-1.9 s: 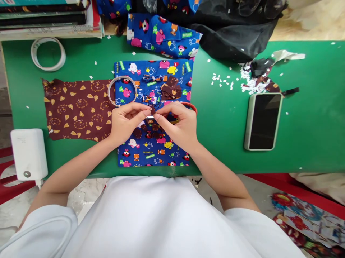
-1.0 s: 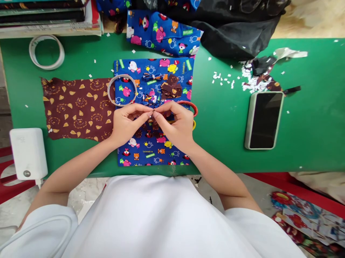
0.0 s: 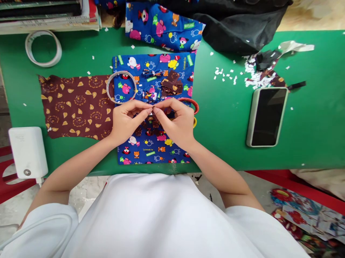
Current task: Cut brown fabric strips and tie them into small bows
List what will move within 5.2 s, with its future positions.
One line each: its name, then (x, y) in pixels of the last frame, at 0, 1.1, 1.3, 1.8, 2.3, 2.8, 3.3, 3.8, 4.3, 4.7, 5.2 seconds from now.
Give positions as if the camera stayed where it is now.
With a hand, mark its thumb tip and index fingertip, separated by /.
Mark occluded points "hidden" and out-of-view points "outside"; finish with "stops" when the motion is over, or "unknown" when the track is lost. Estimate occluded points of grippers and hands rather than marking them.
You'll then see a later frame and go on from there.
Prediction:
left hand: (152, 111)/(153, 109) (153, 110)/(153, 109) (152, 110)/(153, 109) (152, 109)/(151, 108) (150, 108)/(151, 107) (152, 109)/(152, 109) (150, 111)/(151, 113) (150, 112)/(152, 114) (150, 112)/(152, 114) (150, 110)/(150, 113) (151, 110)/(149, 115)

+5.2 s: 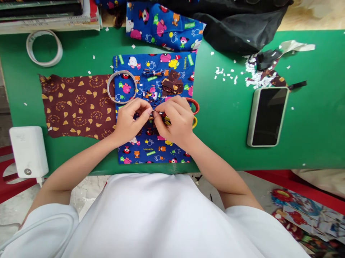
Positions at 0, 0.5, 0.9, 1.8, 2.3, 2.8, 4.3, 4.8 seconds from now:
small brown fabric strip: (153, 112) (155, 112) (156, 113) (154, 114) (154, 114) (154, 115) (156, 114) (160, 116)
left hand: (151, 109)/(150, 114) (154, 114)/(152, 115) (156, 114)/(154, 119) (153, 114)/(152, 119) (153, 113)/(151, 120) (150, 109)/(149, 117) (150, 113)/(158, 115) (158, 117)/(159, 118)
right hand: (155, 113)/(154, 115) (158, 112)/(157, 118) (158, 114)/(158, 121) (156, 116)/(157, 122) (156, 115)/(157, 122) (159, 113)/(159, 120) (217, 71)/(221, 76) (209, 72)/(206, 76)

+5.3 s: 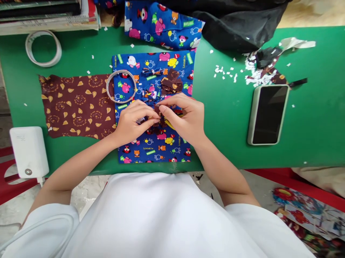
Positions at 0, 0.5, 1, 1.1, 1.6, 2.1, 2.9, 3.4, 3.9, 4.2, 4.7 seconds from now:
thin white tape roll: (121, 86) (121, 86) (121, 86) (121, 86) (121, 86) (121, 86) (121, 86) (121, 86) (121, 86) (121, 84) (125, 77)
small brown fabric strip: (158, 112) (157, 111) (155, 110) (155, 110) (154, 110) (153, 111) (147, 122) stops
left hand: (159, 119)/(158, 120) (156, 114)/(156, 115) (154, 110)/(152, 113) (154, 110)/(152, 112) (156, 109)/(151, 111) (157, 111)/(152, 114) (140, 102)/(131, 96) (139, 103)/(131, 98) (134, 102)/(132, 99) (135, 100)/(132, 98) (134, 95)/(132, 83)
right hand: (160, 107)/(157, 108) (161, 108)/(157, 112) (159, 108)/(155, 111) (159, 108)/(154, 111) (157, 108)/(152, 110) (152, 113)/(154, 113) (148, 121)/(150, 123) (148, 119)/(151, 122) (150, 119)/(151, 122) (152, 119)/(154, 121) (180, 120)/(175, 111)

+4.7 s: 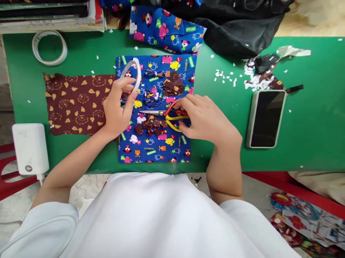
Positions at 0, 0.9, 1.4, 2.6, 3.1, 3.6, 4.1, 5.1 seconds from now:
red and yellow handled scissors: (170, 115) (175, 105) (172, 106) (172, 107) (174, 112) (169, 113) (175, 111) (175, 111)
thin white tape roll: (130, 76) (137, 76) (142, 81) (142, 84) (129, 75) (131, 85) stops
small brown fabric strip: hidden hidden hidden hidden (169, 85) (169, 85) (170, 86) (154, 106)
left hand: (137, 94)/(135, 84) (140, 99)/(136, 93) (145, 106)/(143, 100) (141, 102)/(145, 99) (133, 95)/(137, 91) (141, 102)/(147, 100) (146, 105)/(149, 103) (152, 110)/(147, 93)
right hand: (181, 121)/(176, 112) (167, 112)/(185, 105) (162, 111)/(177, 102) (165, 110)/(182, 109) (176, 109)/(181, 112) (174, 106)/(175, 102) (174, 90)/(175, 90) (155, 114)/(156, 116)

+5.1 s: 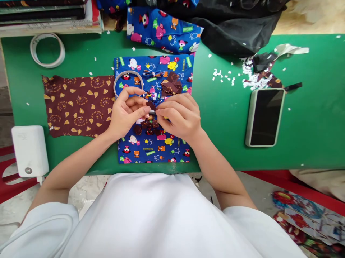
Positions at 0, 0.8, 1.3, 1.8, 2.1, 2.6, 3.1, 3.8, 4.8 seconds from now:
small brown fabric strip: (152, 107) (153, 114) (155, 109) (152, 109) (151, 109) (150, 110) (152, 111) stops
left hand: (150, 110)/(145, 93) (146, 110)/(146, 106) (152, 111)/(150, 109) (152, 108)/(149, 106) (151, 108)/(148, 107) (151, 108)/(146, 107) (152, 107)/(151, 112) (152, 116)/(151, 121) (151, 117)/(151, 122)
right hand: (153, 114)/(155, 116) (154, 119)/(154, 109) (155, 107)/(160, 110) (153, 108)/(152, 108) (153, 109)/(151, 109) (153, 110)/(150, 110) (154, 110)/(153, 112) (155, 114)/(156, 120) (153, 115)/(157, 124)

